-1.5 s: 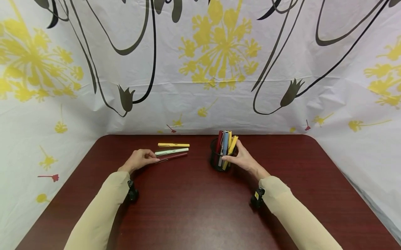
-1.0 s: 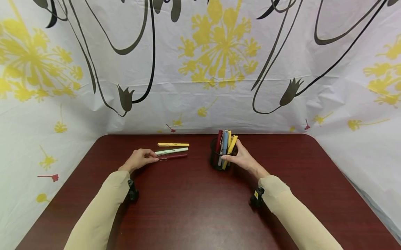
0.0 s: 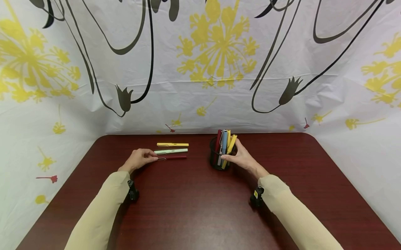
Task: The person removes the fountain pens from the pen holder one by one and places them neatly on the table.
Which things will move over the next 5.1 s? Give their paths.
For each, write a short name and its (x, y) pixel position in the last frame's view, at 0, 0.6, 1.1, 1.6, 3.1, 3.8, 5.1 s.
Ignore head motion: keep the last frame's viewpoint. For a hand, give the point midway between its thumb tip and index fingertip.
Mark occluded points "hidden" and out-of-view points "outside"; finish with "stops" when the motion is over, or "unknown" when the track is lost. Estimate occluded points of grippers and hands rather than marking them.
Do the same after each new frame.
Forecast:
left hand: (160, 158) (160, 158) (160, 158) (170, 149) (232, 132) (232, 134) (225, 142)

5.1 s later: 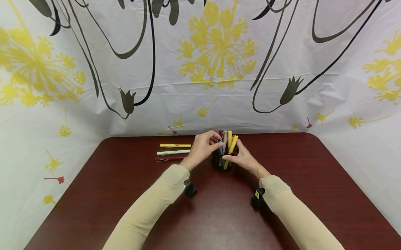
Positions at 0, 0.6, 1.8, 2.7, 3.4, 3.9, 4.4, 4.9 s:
blue fountain pen: (222, 151) (221, 150) (209, 144) (176, 157) (172, 164) stops
left hand: (226, 142) (224, 142) (201, 133) (165, 148) (162, 153) (162, 157) (161, 161) (161, 164)

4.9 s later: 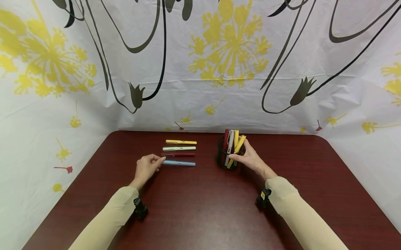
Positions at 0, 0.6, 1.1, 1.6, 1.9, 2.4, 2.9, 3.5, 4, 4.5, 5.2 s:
left hand: (167, 160) (169, 160) (169, 162) (168, 165) (168, 164) (168, 163) (166, 162) (167, 161) (165, 161) (165, 161) (176, 151)

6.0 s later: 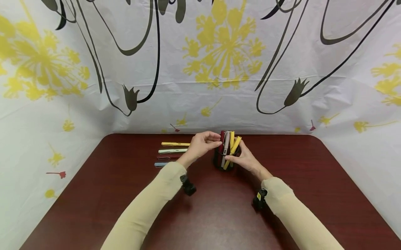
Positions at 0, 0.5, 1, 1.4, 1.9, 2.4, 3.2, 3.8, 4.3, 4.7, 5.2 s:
yellow fountain pen: (233, 151) (233, 151) (233, 151) (233, 152) (232, 152) (230, 153) (224, 151) (219, 149) (202, 143) (185, 154) (176, 166)
left hand: (225, 140) (235, 138) (242, 138) (244, 137) (245, 138) (242, 139) (229, 139) (218, 139) (192, 135) (172, 148) (165, 159)

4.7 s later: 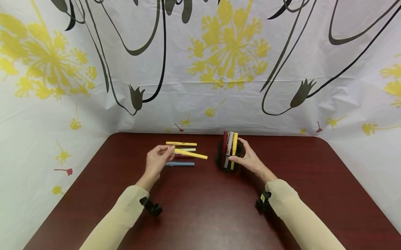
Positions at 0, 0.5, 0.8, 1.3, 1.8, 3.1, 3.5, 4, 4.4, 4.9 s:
yellow fountain pen: (189, 153) (180, 166) (178, 168) (177, 169) (176, 170) (177, 170) (177, 169) (172, 166) stops
left hand: (177, 148) (169, 159) (167, 163) (166, 165) (166, 167) (167, 167) (166, 167) (169, 160) (202, 145) (232, 134)

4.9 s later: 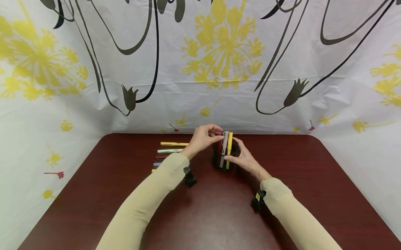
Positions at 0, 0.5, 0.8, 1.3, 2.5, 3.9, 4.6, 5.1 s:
yellow fountain pen: (229, 149) (229, 149) (229, 149) (230, 150) (229, 151) (212, 142) (180, 167) (174, 176)
left hand: (227, 134) (236, 133) (239, 133) (239, 134) (237, 138) (202, 129) (167, 159) (161, 168)

